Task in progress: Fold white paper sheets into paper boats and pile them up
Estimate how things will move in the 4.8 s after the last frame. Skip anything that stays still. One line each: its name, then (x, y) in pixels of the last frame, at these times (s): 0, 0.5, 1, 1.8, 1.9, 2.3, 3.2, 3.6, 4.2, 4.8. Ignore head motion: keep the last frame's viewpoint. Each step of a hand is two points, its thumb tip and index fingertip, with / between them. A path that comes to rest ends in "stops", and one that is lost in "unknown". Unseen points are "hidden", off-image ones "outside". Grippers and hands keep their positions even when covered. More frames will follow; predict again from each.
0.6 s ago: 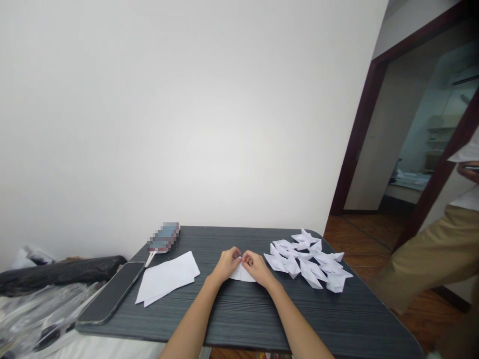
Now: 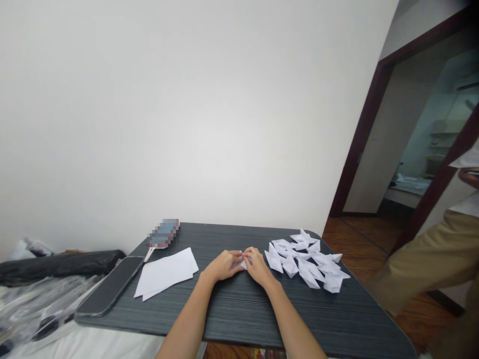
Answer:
folded white paper: (242, 262) (241, 260) (240, 259) (240, 258) (241, 258) (239, 259) (242, 251) stops
left hand: (245, 269)/(249, 261) (241, 260)/(247, 257) (237, 256)/(238, 260) (235, 256)/(239, 259) (238, 260)/(243, 262) (230, 260)/(232, 262) (235, 252)/(237, 253) (235, 256)/(239, 257) (233, 253)/(237, 253) (237, 263)/(241, 262)
right hand: (246, 257)/(241, 260) (245, 261)/(239, 260) (247, 255)/(245, 258) (249, 262)/(241, 260) (249, 265)/(240, 260) (253, 267)/(247, 264) (252, 254)/(248, 255) (250, 256)/(247, 259) (251, 255)/(247, 253) (252, 265)/(245, 260)

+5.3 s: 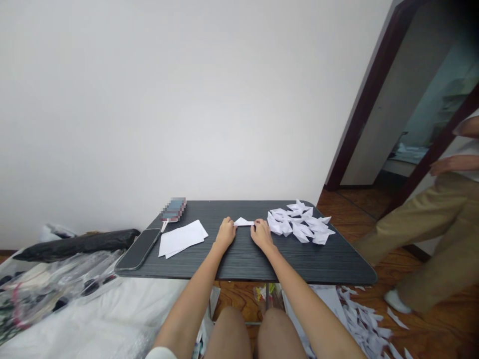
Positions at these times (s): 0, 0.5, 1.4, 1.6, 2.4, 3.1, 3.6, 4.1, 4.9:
folded white paper: (242, 222) (244, 217) (240, 211) (241, 212) (243, 214) (244, 220) (243, 213) stops
left hand: (235, 225)/(236, 228) (237, 221)/(238, 220) (235, 213)/(240, 215) (234, 212)/(240, 215) (235, 215)/(237, 215) (237, 215)/(238, 218) (234, 214)/(237, 213) (235, 213)/(235, 210) (236, 215)/(236, 216)
right hand: (253, 226)/(252, 225) (249, 218)/(249, 212) (247, 213)/(246, 211) (248, 214)/(247, 212) (254, 213)/(254, 206) (252, 217)/(251, 216) (253, 216)/(252, 213) (252, 213)/(252, 215) (251, 212)/(251, 215)

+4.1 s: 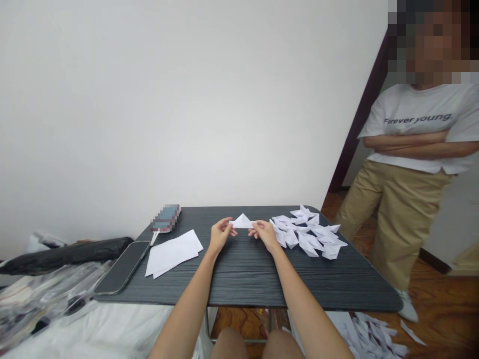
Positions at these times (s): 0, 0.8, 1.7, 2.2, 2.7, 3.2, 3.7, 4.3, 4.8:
folded white paper: (242, 221) (241, 223) (241, 230) (242, 232) (242, 231) (244, 223) (244, 224) (248, 227) (244, 223)
left hand: (233, 224)/(233, 219) (234, 226)/(234, 227) (231, 230)/(233, 234) (231, 241)/(235, 236) (239, 237)/(237, 238) (242, 227)/(241, 232) (241, 225)/(244, 223) (244, 226)/(247, 223) (237, 220)/(239, 218)
right hand: (252, 223)/(252, 225) (251, 222)/(251, 225) (252, 230)/(251, 232) (255, 240)/(252, 237) (250, 241)/(248, 238) (252, 229)/(250, 233) (247, 225)/(244, 228) (250, 223)/(249, 230) (249, 222)/(245, 216)

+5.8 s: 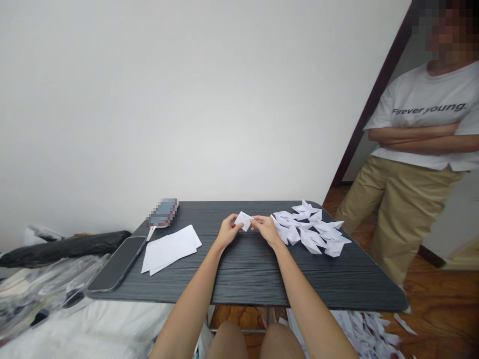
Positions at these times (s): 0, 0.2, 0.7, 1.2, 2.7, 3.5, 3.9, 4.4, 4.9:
left hand: (245, 224)/(243, 220) (246, 225)/(244, 222) (240, 217)/(242, 226) (249, 225)/(246, 217) (236, 217)/(238, 228) (236, 218)/(240, 225) (242, 228)/(245, 219) stops

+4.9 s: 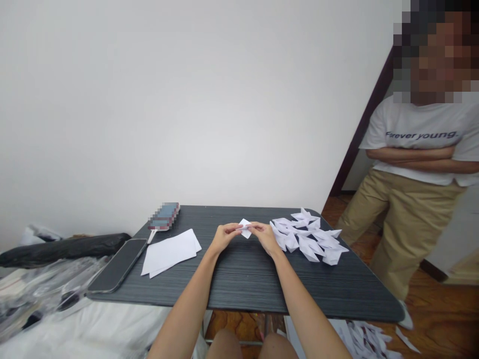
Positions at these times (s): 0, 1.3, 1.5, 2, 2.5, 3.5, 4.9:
left hand: (241, 231)/(244, 227) (243, 232)/(244, 233) (242, 231)/(244, 234) (241, 230)/(243, 232) (241, 231)/(242, 227) (244, 234)/(243, 225) (239, 229)/(238, 240)

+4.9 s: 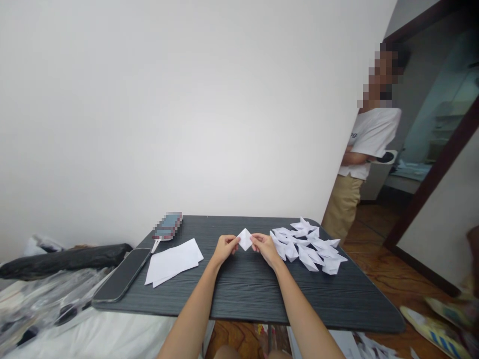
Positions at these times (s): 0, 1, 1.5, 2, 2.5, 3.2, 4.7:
left hand: (241, 238)/(239, 249) (240, 239)/(244, 241) (242, 242)/(245, 243) (242, 241)/(244, 245) (245, 243)/(244, 251) (247, 247)/(248, 237) (245, 243)/(248, 232)

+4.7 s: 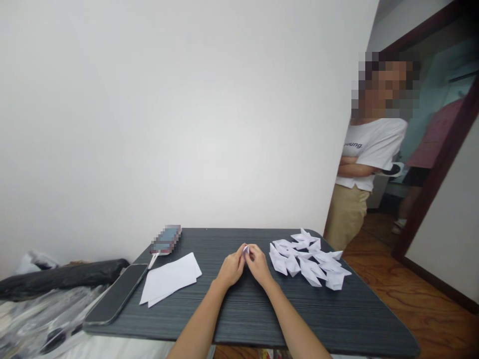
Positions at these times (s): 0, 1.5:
folded white paper: (246, 250) (246, 260)
left hand: (244, 257)/(248, 245) (245, 255)/(246, 256)

